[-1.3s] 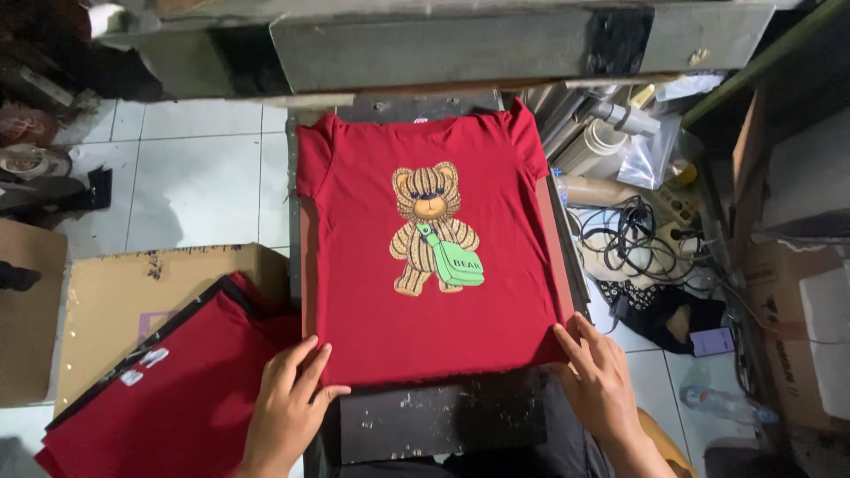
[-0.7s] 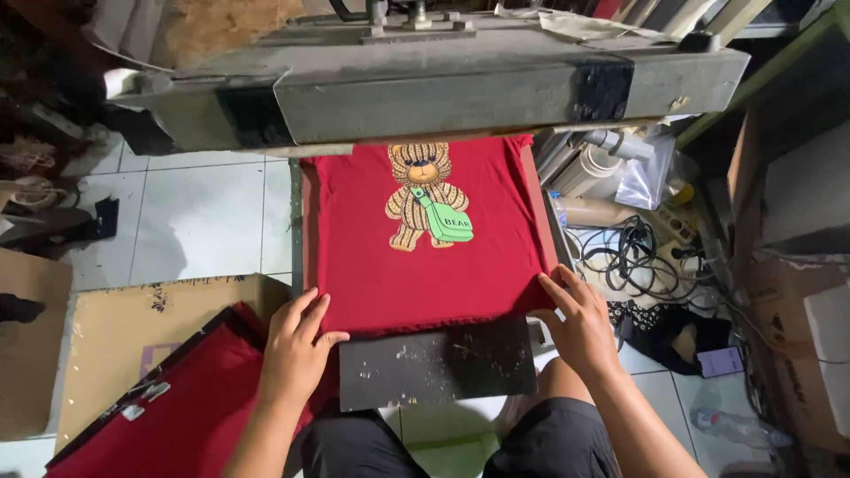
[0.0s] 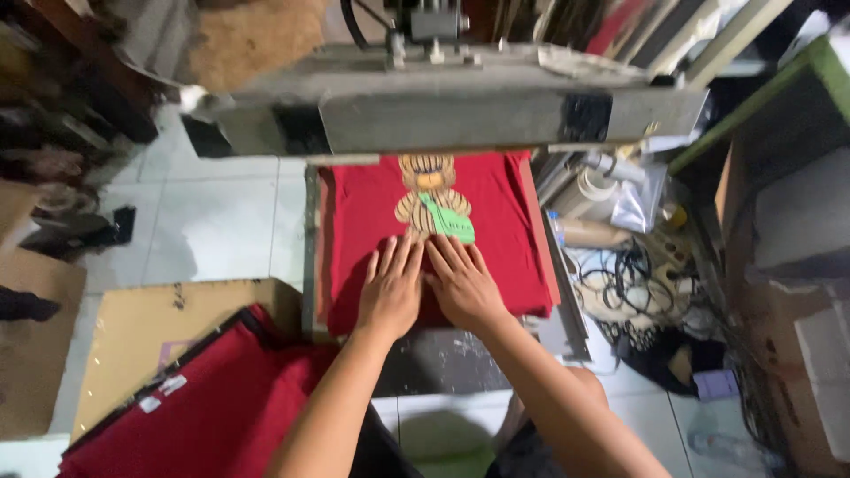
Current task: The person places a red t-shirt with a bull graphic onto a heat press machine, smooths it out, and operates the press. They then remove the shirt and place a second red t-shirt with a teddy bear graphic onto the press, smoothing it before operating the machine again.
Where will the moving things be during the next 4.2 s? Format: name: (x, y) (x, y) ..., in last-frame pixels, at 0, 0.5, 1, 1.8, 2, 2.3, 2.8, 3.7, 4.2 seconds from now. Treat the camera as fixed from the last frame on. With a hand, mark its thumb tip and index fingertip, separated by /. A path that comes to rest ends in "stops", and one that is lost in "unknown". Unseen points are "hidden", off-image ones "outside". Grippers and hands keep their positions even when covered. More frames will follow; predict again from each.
red t-shirt with teddy bear graphic: (433, 228) (430, 218) (457, 157) stops
heat press handle wrapped in navy cloth: hidden hidden outside outside hidden outside outside (496, 147) (467, 267)
left hand: (418, 277)/(421, 242) (407, 288)/(398, 255) (421, 269)/(406, 243) unknown
right hand: (426, 280)/(427, 246) (462, 289)/(463, 259) (465, 271)/(467, 237) unknown

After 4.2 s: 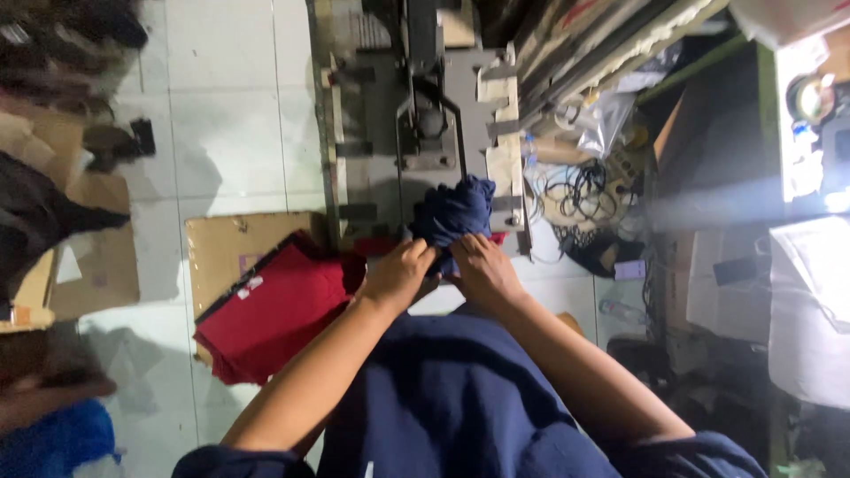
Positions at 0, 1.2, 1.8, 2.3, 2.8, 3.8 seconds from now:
heat press handle wrapped in navy cloth: (449, 228) (448, 227) (448, 226) (460, 200) (497, 40) outside
left hand: (429, 264)/(435, 257) (429, 263)/(430, 264) (443, 274)/(430, 264) (451, 252)/(448, 223) (471, 14)/outside outside
right hand: (455, 281)/(455, 252) (454, 281)/(457, 255) (454, 282)/(456, 254) (463, 265)/(471, 214) (508, 51)/outside outside

